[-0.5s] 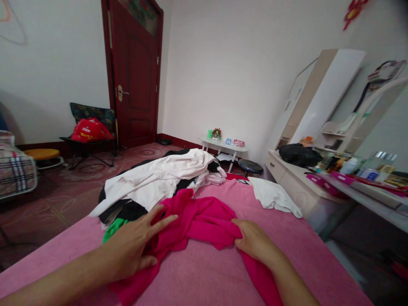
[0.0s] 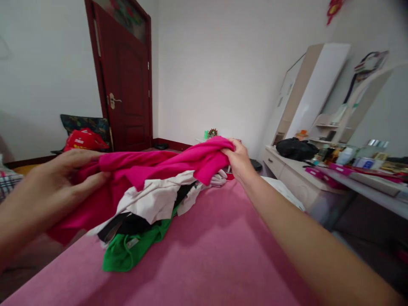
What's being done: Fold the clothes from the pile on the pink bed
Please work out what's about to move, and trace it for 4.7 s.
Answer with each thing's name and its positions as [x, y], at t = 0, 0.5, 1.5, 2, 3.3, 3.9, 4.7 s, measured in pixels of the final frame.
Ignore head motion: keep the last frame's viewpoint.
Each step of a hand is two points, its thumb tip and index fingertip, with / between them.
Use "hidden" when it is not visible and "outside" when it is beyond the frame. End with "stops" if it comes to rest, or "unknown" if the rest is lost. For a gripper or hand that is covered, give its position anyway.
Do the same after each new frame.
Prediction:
magenta garment: [159, 166] [182, 196] [174, 200] [162, 212] [136, 201] [140, 207] [132, 253]
white long-sleeved shirt: [284, 192] [275, 190] [250, 251] [250, 251] [250, 251] outside outside
right hand: [221, 148]/[222, 139] [265, 202]/[267, 201] [217, 188]/[225, 167] [219, 208]/[218, 198] [216, 237]/[216, 228] [290, 247]/[292, 242] [292, 252]/[295, 254]

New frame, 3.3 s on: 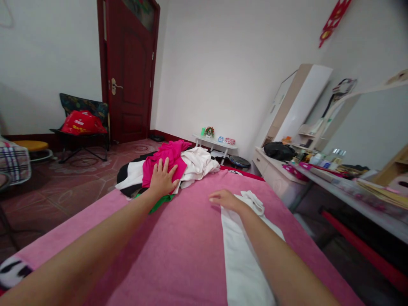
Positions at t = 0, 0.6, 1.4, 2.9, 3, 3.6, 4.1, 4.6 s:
magenta garment: [166, 162] [170, 164] [182, 170] stops
white long-sleeved shirt: [244, 251] [249, 249] [257, 259] [248, 240] [245, 234] [195, 209] [214, 204] [217, 234]
left hand: [179, 180]/[177, 166] [181, 187]/[182, 173] [238, 222]/[240, 218] [236, 235]/[235, 213] [232, 212]/[230, 207] [178, 171]/[179, 164] [180, 167]/[181, 163] [211, 180]/[213, 173]
right hand: [210, 201]/[210, 197] [261, 213]/[263, 211] [259, 207]/[262, 210] unknown

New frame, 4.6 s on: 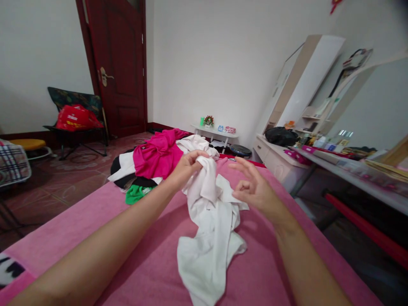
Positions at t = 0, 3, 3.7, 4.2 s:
white long-sleeved shirt: [212, 221] [242, 182] [249, 180] [230, 212]
left hand: [205, 165]/[207, 159] [217, 137]/[222, 131] [234, 178]/[230, 184] unknown
right hand: [233, 198]/[233, 164] [265, 194]/[268, 192] [276, 197]/[278, 195] [273, 197]/[271, 194]

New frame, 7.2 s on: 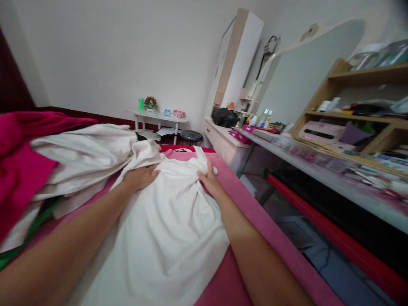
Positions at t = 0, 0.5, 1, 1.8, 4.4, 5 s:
white long-sleeved shirt: [166, 221] [159, 227] [153, 231] [152, 235] [165, 241] [181, 260]
left hand: [159, 170]/[159, 162] [157, 184]/[156, 171] [105, 246]/[123, 218] [51, 298]/[87, 271] [164, 214]/[168, 198] [165, 215]/[169, 198]
right hand: [199, 168]/[204, 159] [194, 180]/[199, 171] [211, 208]/[209, 197] [221, 210]/[219, 204] unknown

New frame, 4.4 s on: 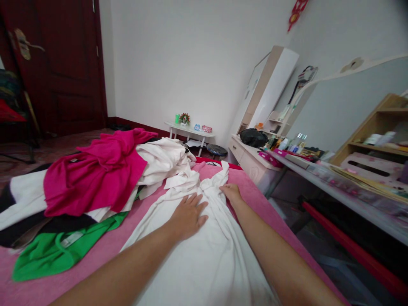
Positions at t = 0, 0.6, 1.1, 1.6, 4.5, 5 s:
white long-sleeved shirt: [207, 238] [216, 263] [219, 279] [210, 255] [201, 240] [203, 234]

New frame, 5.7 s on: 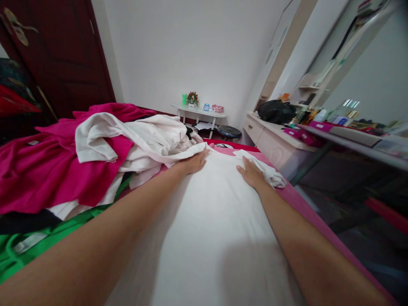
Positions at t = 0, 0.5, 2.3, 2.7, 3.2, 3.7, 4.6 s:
white long-sleeved shirt: [210, 221] [211, 247] hidden hidden outside [197, 299] [191, 288]
left hand: [206, 162]/[209, 152] [201, 184]/[203, 172] unknown
right hand: [238, 167]/[244, 158] [240, 181]/[242, 173] outside [194, 228]/[188, 221] [177, 240]/[173, 247] [176, 244]/[173, 249] [214, 189]/[207, 182]

